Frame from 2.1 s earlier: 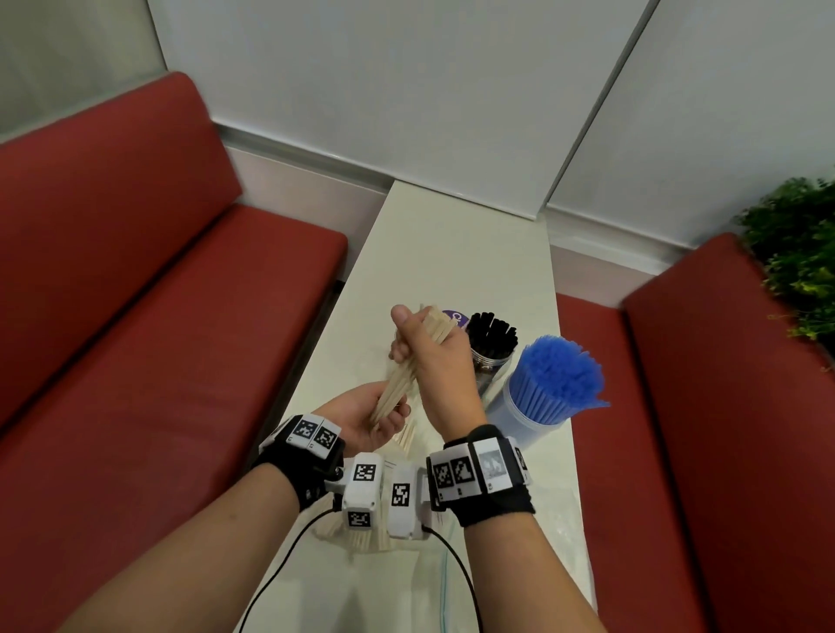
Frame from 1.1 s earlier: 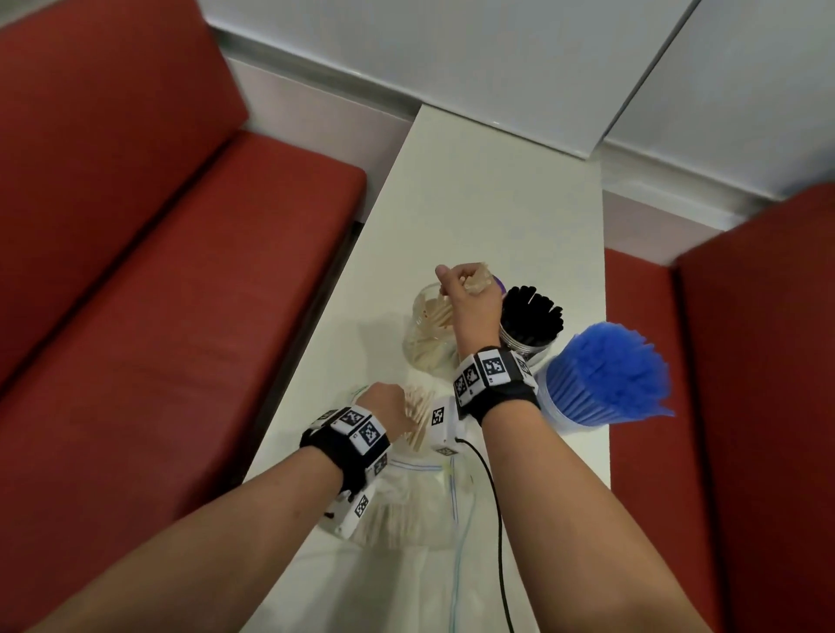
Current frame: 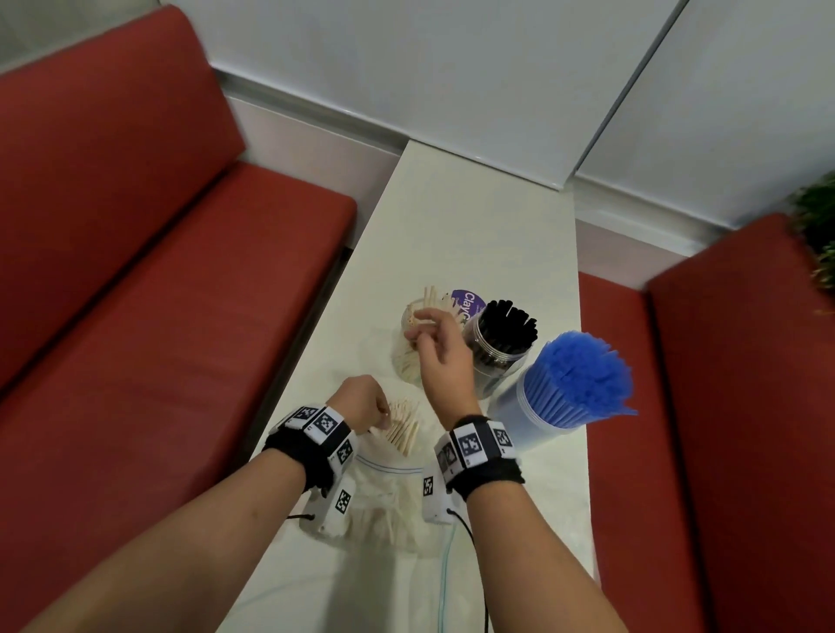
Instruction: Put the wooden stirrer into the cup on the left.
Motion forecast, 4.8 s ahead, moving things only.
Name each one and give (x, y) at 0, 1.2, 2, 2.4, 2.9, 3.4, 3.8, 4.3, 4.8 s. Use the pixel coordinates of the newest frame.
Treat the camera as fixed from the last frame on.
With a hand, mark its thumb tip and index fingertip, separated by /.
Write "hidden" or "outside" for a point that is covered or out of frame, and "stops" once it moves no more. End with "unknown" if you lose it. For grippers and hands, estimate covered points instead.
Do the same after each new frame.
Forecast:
bundle of wooden stirrers: hidden (448, 366) (433, 375) (494, 296) (450, 313) hidden hidden hidden hidden
left hand: (390, 422)/(386, 415) (393, 383)/(393, 406) (433, 410)/(415, 418) (413, 384)/(419, 400) (409, 423)/(391, 417) (394, 443)/(387, 426) (376, 424)/(382, 425) (397, 423)/(384, 418) (431, 387)/(424, 385)
right hand: (424, 333)/(419, 309) (443, 342)/(433, 360) (417, 318)/(447, 357) (498, 228)/(503, 277) (442, 263)/(449, 293) (426, 296)/(430, 293) (433, 295)/(438, 279) (437, 388)/(429, 361) (366, 433)/(372, 411)

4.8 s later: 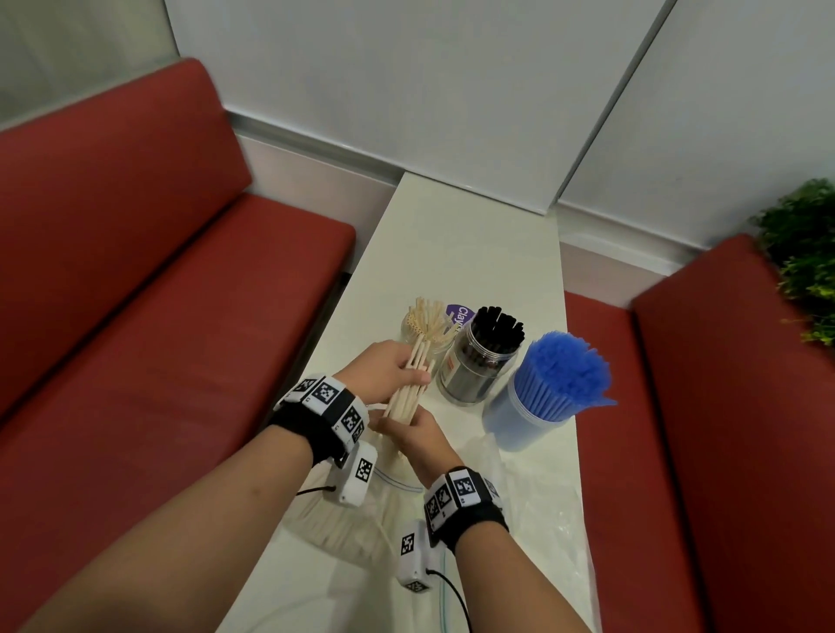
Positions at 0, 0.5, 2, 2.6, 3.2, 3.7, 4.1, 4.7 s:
bundle of wooden stirrers: (410, 386) (423, 364) (433, 358) (420, 375) (454, 284) (446, 318) hidden hidden
left hand: (429, 378)/(422, 377) (461, 270)/(468, 303) (441, 385)/(427, 402) (419, 412)/(411, 412) (399, 416)/(386, 416) (396, 438)/(381, 419) (376, 424)/(374, 428) (384, 415)/(380, 415)
right hand: (371, 423)/(375, 405) (387, 378)/(400, 397) (414, 310)/(434, 329) (406, 328)/(432, 351) (453, 227)/(462, 262) (447, 270)/(449, 287) (446, 273)/(444, 272) (431, 299)/(435, 271)

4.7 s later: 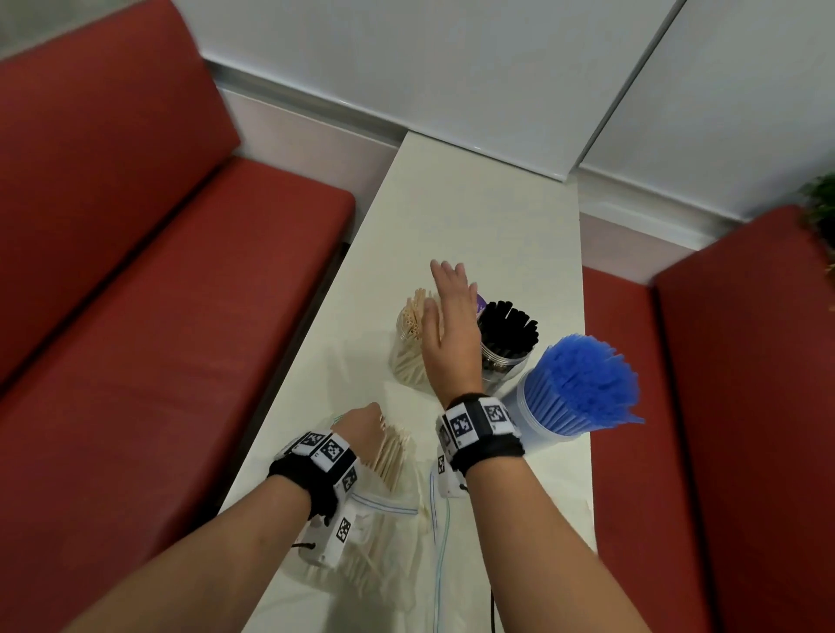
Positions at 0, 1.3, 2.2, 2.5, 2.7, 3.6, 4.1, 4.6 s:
bundle of wooden stirrers: hidden (402, 422) (415, 386) (409, 401) (404, 409) (445, 307) (440, 314) hidden
left hand: (377, 423)/(373, 420) (385, 372)/(404, 391) (410, 398)/(418, 409) (420, 425)/(412, 437) (413, 446)/(392, 453) (395, 450)/(367, 442) (364, 440)/(362, 434) (355, 430)/(356, 424)
right hand: (429, 299)/(435, 265) (379, 411)/(372, 430) (387, 338)/(410, 368) (367, 371)/(406, 394) (368, 373)/(396, 390) (439, 259)/(443, 289) (438, 268)/(438, 271) (408, 316)/(426, 287)

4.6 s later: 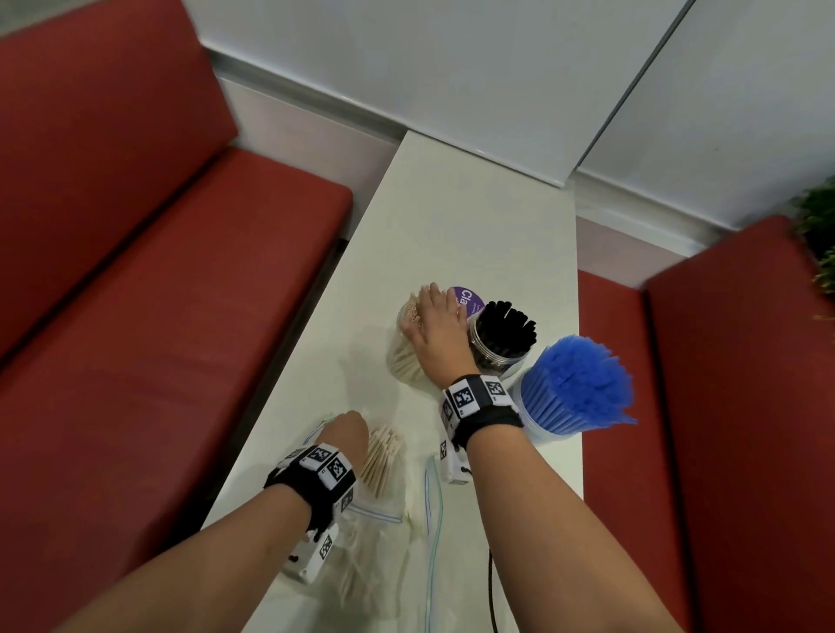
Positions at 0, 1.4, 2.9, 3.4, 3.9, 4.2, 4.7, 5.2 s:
bundle of wooden stirrers: hidden (428, 376) (481, 408) (420, 434) (474, 272) (450, 302) (436, 310) hidden
left hand: (352, 426)/(353, 420) (506, 346)/(448, 386) (447, 377)/(476, 410) (418, 439)/(416, 453) (369, 424)/(362, 429) (389, 456)/(362, 440) (352, 435)/(355, 437) (352, 423)/(350, 416)
right hand: (408, 314)/(426, 286) (371, 419)/(391, 430) (477, 360)/(498, 399) (399, 398)/(427, 423) (474, 199)/(474, 248) (442, 252)/(445, 290) (422, 270)/(433, 282) (431, 276)/(430, 278)

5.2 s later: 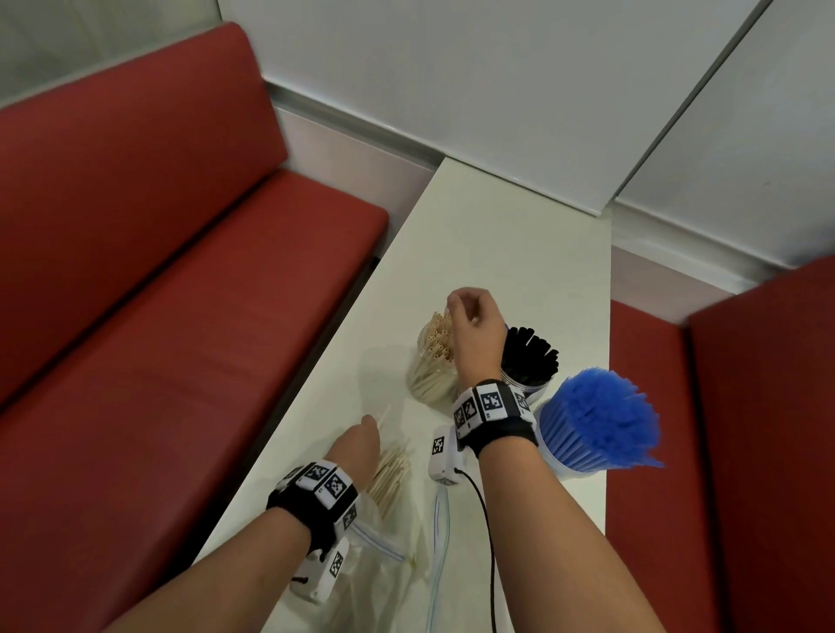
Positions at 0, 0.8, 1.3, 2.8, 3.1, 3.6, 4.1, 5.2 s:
bundle of wooden stirrers: hidden (381, 442) (451, 368) (580, 445) (482, 418) (454, 385) (495, 305) hidden
left hand: (367, 438)/(365, 430) (402, 408)/(402, 407) (477, 325)/(484, 319) (448, 385)/(478, 447) (460, 420)/(469, 436) (425, 399)/(429, 415) (392, 469)/(372, 459) (363, 453)/(364, 453)
right hand: (453, 297)/(452, 299) (439, 332)/(454, 297) (461, 399)/(420, 402) (635, 340)/(608, 417) (478, 356)/(474, 410) (474, 316)/(478, 361) (500, 236)/(501, 272) (448, 311)/(460, 287)

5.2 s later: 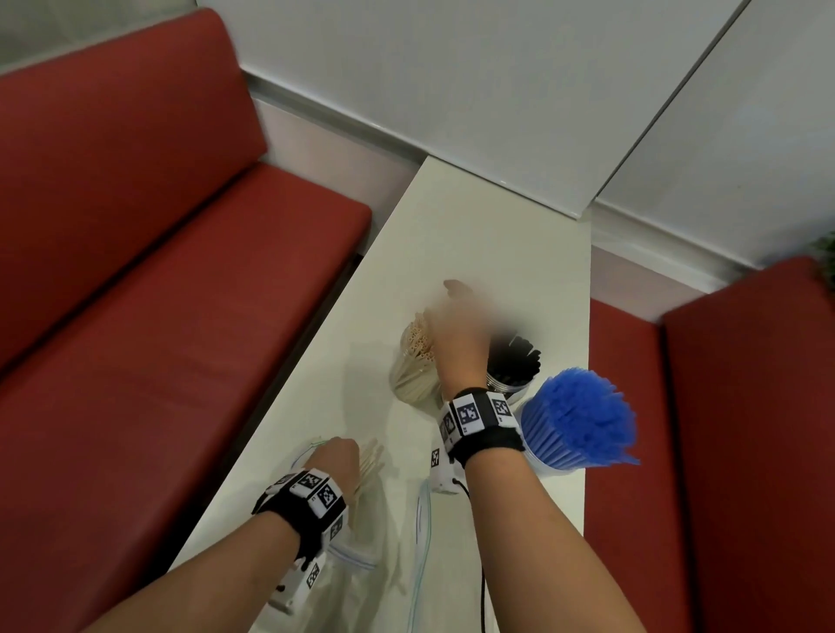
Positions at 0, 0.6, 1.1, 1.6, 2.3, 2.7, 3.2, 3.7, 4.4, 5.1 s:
bundle of wooden stirrers: hidden hidden (353, 484) (389, 421) (405, 356) (466, 436) (448, 400) (455, 375) (457, 316) hidden
left hand: (344, 455)/(346, 455) (356, 446)/(351, 453) (368, 450)/(370, 457) (414, 366)/(418, 367) (478, 388)/(415, 415) (451, 422)/(438, 478) (434, 388)/(445, 406) (428, 383)/(429, 394) (413, 360)/(426, 352) (352, 432)/(346, 441)
right hand: (430, 312)/(442, 288) (439, 338)/(454, 302) (421, 361)/(448, 325) (337, 458)/(347, 456) (363, 485)/(365, 401) (486, 328)/(486, 403) (429, 342)/(453, 388) (464, 320)/(478, 355) (451, 267)/(452, 304) (425, 316)/(440, 292)

